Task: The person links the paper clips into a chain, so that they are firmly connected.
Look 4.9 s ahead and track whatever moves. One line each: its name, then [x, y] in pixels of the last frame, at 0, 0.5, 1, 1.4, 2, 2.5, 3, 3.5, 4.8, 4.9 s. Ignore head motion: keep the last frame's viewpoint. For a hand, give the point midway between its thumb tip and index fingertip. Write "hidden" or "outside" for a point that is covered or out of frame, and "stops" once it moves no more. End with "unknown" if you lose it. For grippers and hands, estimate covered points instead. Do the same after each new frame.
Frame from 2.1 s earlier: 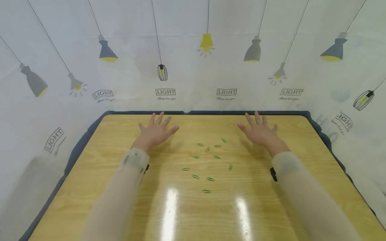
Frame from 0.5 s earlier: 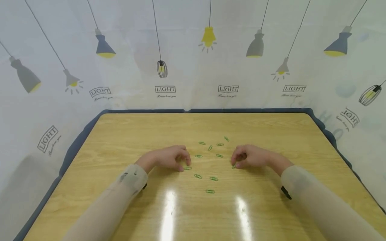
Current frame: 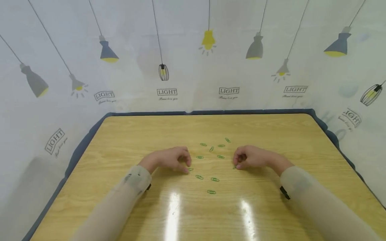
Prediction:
green paper clip: [189, 170] [190, 171] [189, 172] [189, 156] [198, 142] [201, 144] [203, 144] [204, 144] hidden hidden
green paper clip: [235, 167] [235, 165] [234, 164] [233, 156] [217, 142] [205, 143] stops
left hand: [190, 167] [189, 168] [189, 169] [190, 152] [200, 137] [201, 142] [204, 142] stops
right hand: [234, 164] [233, 162] [233, 162] [231, 154] [216, 139] [207, 141] stops

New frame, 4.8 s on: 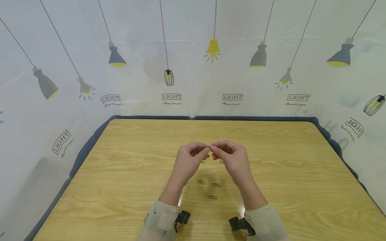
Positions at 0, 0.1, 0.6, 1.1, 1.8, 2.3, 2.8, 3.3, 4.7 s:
green paper clip: [221, 162] [221, 162] [221, 162] [221, 162] [223, 160] [215, 137] [204, 142] [207, 144] [214, 142]
left hand: [210, 147] [210, 147] [204, 146] [202, 145] [203, 144] [204, 145] [203, 144] [203, 145] [213, 146]
right hand: [211, 145] [211, 145] [220, 149] [222, 160] [223, 157] [216, 136] [206, 141] [208, 141] [216, 141]

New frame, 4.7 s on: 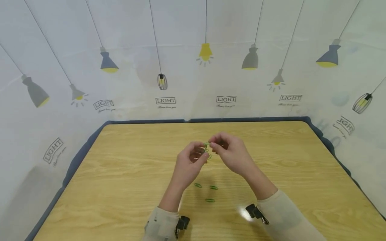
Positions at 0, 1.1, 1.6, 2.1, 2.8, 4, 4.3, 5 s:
green paper clip: [208, 145] [202, 144] [204, 142] [205, 140] [199, 142] [197, 143] [197, 144] hidden
green paper clip: [225, 148] [225, 148] [225, 148] [225, 147] [220, 140] [200, 143] [202, 143] [203, 141]
left hand: [208, 148] [200, 142] [203, 140] [203, 140] [197, 141] [195, 142] [194, 143] [202, 142]
right hand: [210, 143] [210, 140] [224, 137] [224, 147] [219, 138] [202, 142] [205, 142] [205, 141]

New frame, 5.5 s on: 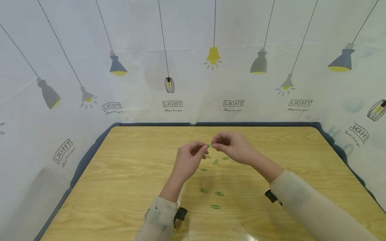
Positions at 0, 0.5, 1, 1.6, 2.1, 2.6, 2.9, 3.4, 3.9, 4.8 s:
green paper clip: [226, 159] [226, 159] [226, 159] [225, 159] [225, 160] [226, 157] [227, 149] [217, 139] [210, 140] [210, 144]
right hand: [213, 144] [219, 143] [222, 152] [224, 156] [225, 157] [227, 156] [224, 147] [217, 137] [211, 138] [211, 143]

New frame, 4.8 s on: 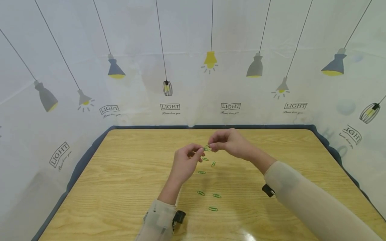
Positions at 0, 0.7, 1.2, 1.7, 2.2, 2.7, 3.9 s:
left hand: [205, 148] [202, 147] [205, 145] [209, 141] [209, 144] [205, 143] [203, 147]
right hand: [209, 145] [212, 147] [212, 139] [210, 140] [211, 143] [213, 150] [215, 188]

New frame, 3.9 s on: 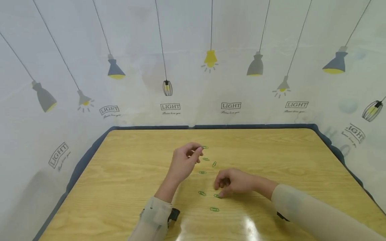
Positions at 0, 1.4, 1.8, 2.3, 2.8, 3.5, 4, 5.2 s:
green paper clip: [218, 196] [217, 152] [206, 139] [205, 139] [204, 145] [210, 144] [210, 141] [204, 145]
right hand: [216, 188] [215, 151] [206, 137] [206, 139] [206, 143] [211, 142] [211, 140] [210, 147]

